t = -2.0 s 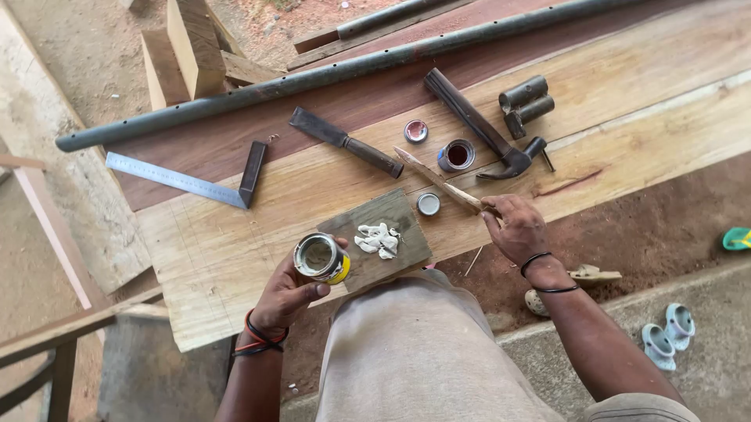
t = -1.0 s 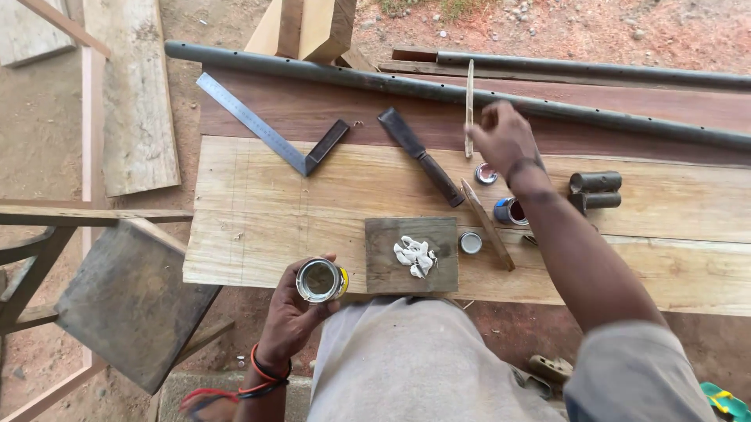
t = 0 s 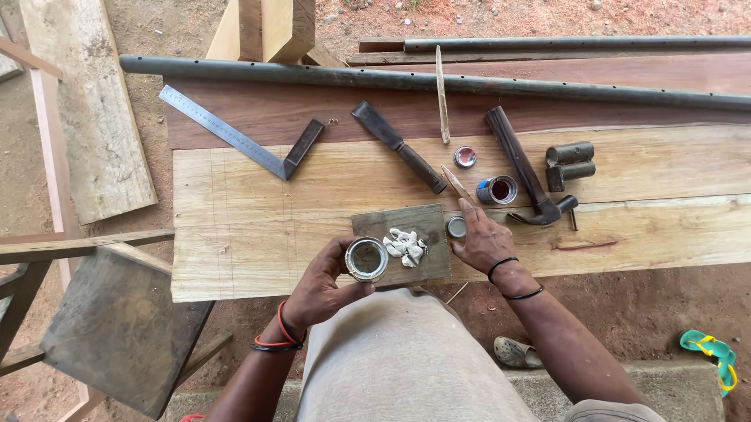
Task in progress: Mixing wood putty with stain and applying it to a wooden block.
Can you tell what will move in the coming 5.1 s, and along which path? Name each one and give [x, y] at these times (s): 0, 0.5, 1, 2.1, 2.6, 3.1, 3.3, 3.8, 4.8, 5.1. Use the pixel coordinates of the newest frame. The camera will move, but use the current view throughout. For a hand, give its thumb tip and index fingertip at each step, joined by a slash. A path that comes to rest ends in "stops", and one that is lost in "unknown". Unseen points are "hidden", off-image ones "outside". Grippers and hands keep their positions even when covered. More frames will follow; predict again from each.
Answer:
yellow-labelled putty tin: [366, 259] [365, 257] [370, 257] [391, 263] [368, 272] [373, 270] [374, 273] [386, 274] [395, 271] [387, 276]
round silver tin lid: [456, 227] [453, 226] [454, 226] hidden hidden [388, 271] [385, 275] [400, 275] [405, 277] [393, 287]
left hand: [373, 288]/[368, 246] [372, 288]/[368, 245] [374, 288]/[371, 246] [388, 284]/[386, 241] [389, 287]/[382, 249] [384, 290]/[386, 245] [384, 292]/[386, 244] [394, 291]/[397, 244] [389, 296]/[391, 237] [387, 292]/[397, 251]
right hand: [453, 245]/[465, 198] [453, 243]/[466, 193] [453, 244]/[461, 194] [442, 259]/[395, 203] [417, 280]/[358, 217] [403, 269]/[380, 191] [397, 277]/[392, 219] [402, 302]/[399, 231] [419, 280]/[407, 247] [419, 272]/[403, 252]

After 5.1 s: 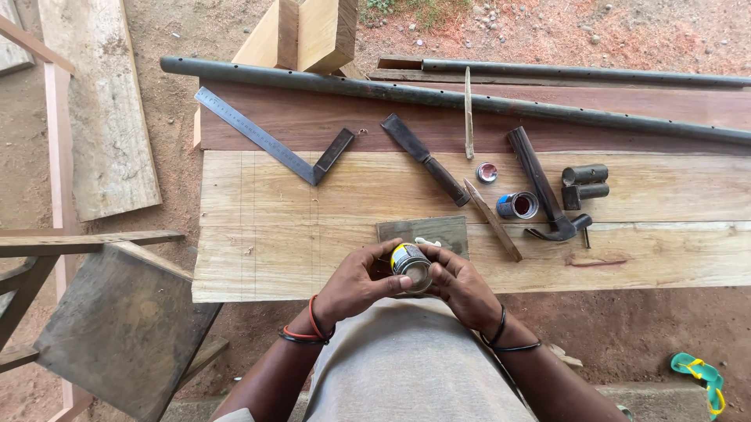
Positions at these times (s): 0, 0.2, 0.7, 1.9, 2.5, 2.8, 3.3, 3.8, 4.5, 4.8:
yellow-labelled putty tin: [411, 265] [412, 267] [412, 268] [292, 167] [300, 163] [304, 161] [312, 157] stops
round silver tin lid: [417, 275] [420, 279] [420, 281] hidden hidden hidden hidden [300, 155] stops
pointed brown wooden spatula stick: [493, 220] [493, 220] [493, 220] [493, 220] [493, 220] [493, 220] [527, 158] [596, 235] [579, 285] [537, 308]
blue-labelled tin of red stain: [518, 205] [518, 205] [518, 205] [518, 205] [518, 205] [518, 205] [518, 205] [518, 205] [491, 156] [477, 112]
left hand: [408, 282]/[412, 246] [409, 286]/[404, 242] [409, 287]/[404, 246] [282, 151]/[274, 149] [321, 138]/[269, 110] [319, 147]/[262, 114] [329, 130]/[296, 102] [476, 197]/[472, 158] [475, 175]/[467, 150] [450, 142]/[439, 109]
right hand: [436, 266]/[415, 249] [434, 267]/[415, 251] [429, 270]/[415, 253] [405, 228]/[402, 215] [524, 237]/[547, 234] [509, 218]/[538, 204] [478, 211]/[488, 198] [528, 270]/[507, 257] [536, 292]/[491, 301] [488, 332]/[466, 321]

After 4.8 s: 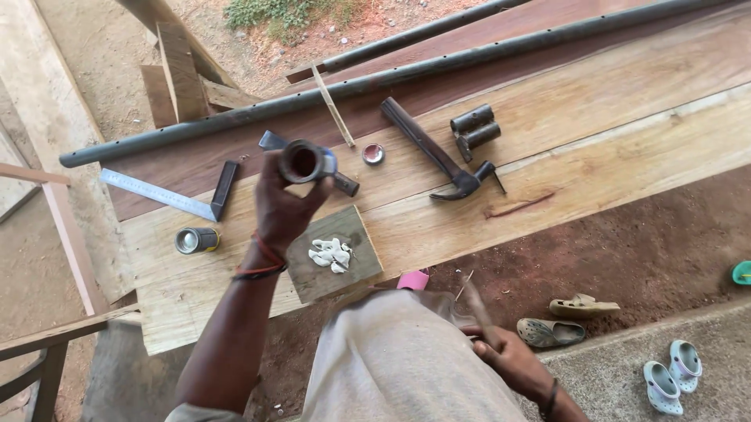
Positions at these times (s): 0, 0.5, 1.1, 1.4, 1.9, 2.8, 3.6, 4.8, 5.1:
pointed brown wooden spatula stick: [483, 319] [480, 259] [359, 274] [355, 277] [413, 273] [367, 287] [361, 288] [364, 288] [367, 280]
blue-labelled tin of red stain: [305, 163] [246, 249] [301, 269] [309, 278] [322, 284] [328, 271] [334, 279] [331, 269] [333, 272]
left hand: [330, 182]/[303, 159] [284, 262]/[254, 224] [315, 291]/[316, 248] [316, 300]/[325, 257] [318, 305]/[334, 266] [321, 293]/[329, 253] [318, 298]/[334, 258] [319, 288]/[328, 249] [318, 290]/[328, 251]
right hand: [473, 344]/[464, 331] [488, 281]/[489, 277] [382, 294]/[373, 265] [356, 297]/[359, 271] [360, 299]/[376, 291] [375, 301]/[389, 276] [365, 303]/[388, 296] [364, 300]/[373, 287] [383, 290]/[381, 283]

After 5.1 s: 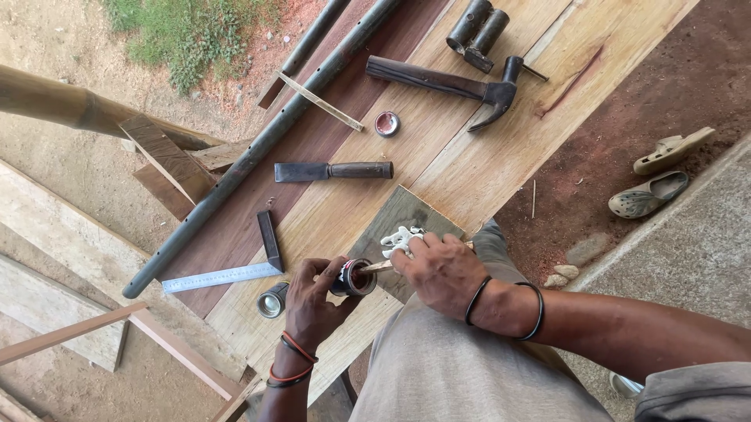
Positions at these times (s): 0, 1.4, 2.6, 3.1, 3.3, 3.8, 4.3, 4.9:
pointed brown wooden spatula stick: [390, 265] [405, 269] [425, 263] [425, 260] [430, 265] [424, 264] [426, 253] [425, 224]
blue-labelled tin of red stain: [353, 277] [347, 280] [353, 248] [349, 248] [350, 249] [350, 254] stops
left hand: [360, 295]/[345, 258] [357, 300]/[342, 261] [365, 253]/[333, 233] [357, 250]/[328, 233] [360, 251]/[328, 233] [360, 254]/[328, 238] stops
right hand: [413, 264]/[408, 258] [417, 281]/[423, 274] [437, 276]/[436, 274] [433, 275]/[432, 267] [429, 290]/[436, 263] [428, 285]/[434, 260] [437, 264]/[430, 250] [439, 231]/[428, 221]

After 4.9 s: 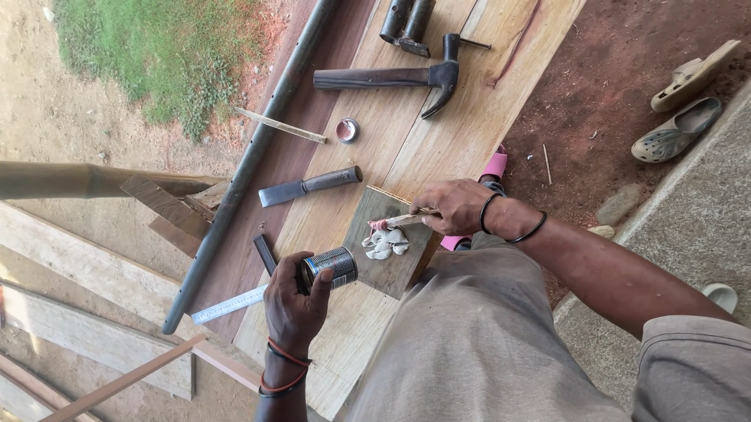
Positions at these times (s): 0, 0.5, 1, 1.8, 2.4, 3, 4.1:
pointed brown wooden spatula stick: [413, 218] [411, 216] [418, 213] [417, 213] [417, 209] [406, 198] [399, 239]
left hand: [331, 269]/[309, 258] [333, 268]/[312, 258] [335, 268]/[314, 257] [338, 268]/[315, 256] [339, 269]/[316, 256] [338, 269]/[314, 258] [297, 260]/[313, 256]
right hand: [427, 222]/[417, 214] [428, 218]/[421, 217] [435, 217]/[415, 215] [437, 214]/[417, 207] [438, 212]/[417, 205] [417, 203]/[403, 200] [412, 243]/[402, 236]

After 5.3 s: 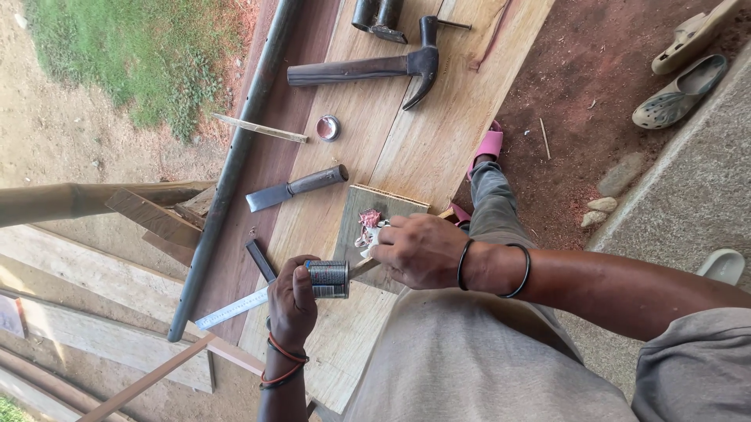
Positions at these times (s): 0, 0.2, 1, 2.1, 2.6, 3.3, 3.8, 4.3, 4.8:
pointed brown wooden spatula stick: [373, 261] [379, 262] [411, 238] [372, 265] [363, 256] [353, 262] [371, 272] [377, 270] [390, 253]
left hand: [301, 265]/[315, 264] [286, 269]/[316, 261] [291, 262]/[324, 268] [278, 269]/[316, 261] [280, 267]/[316, 262] [299, 260]/[324, 272] [307, 263]/[337, 272] [301, 263]/[337, 273] [294, 265]/[333, 270]
right hand: [386, 274]/[386, 259] [390, 273]/[386, 255] [360, 278]/[364, 266] [380, 281]/[375, 255] [375, 262]/[378, 249] [374, 268]/[369, 250] [388, 269]/[389, 263] [395, 265]/[393, 259] [411, 250]/[408, 241]

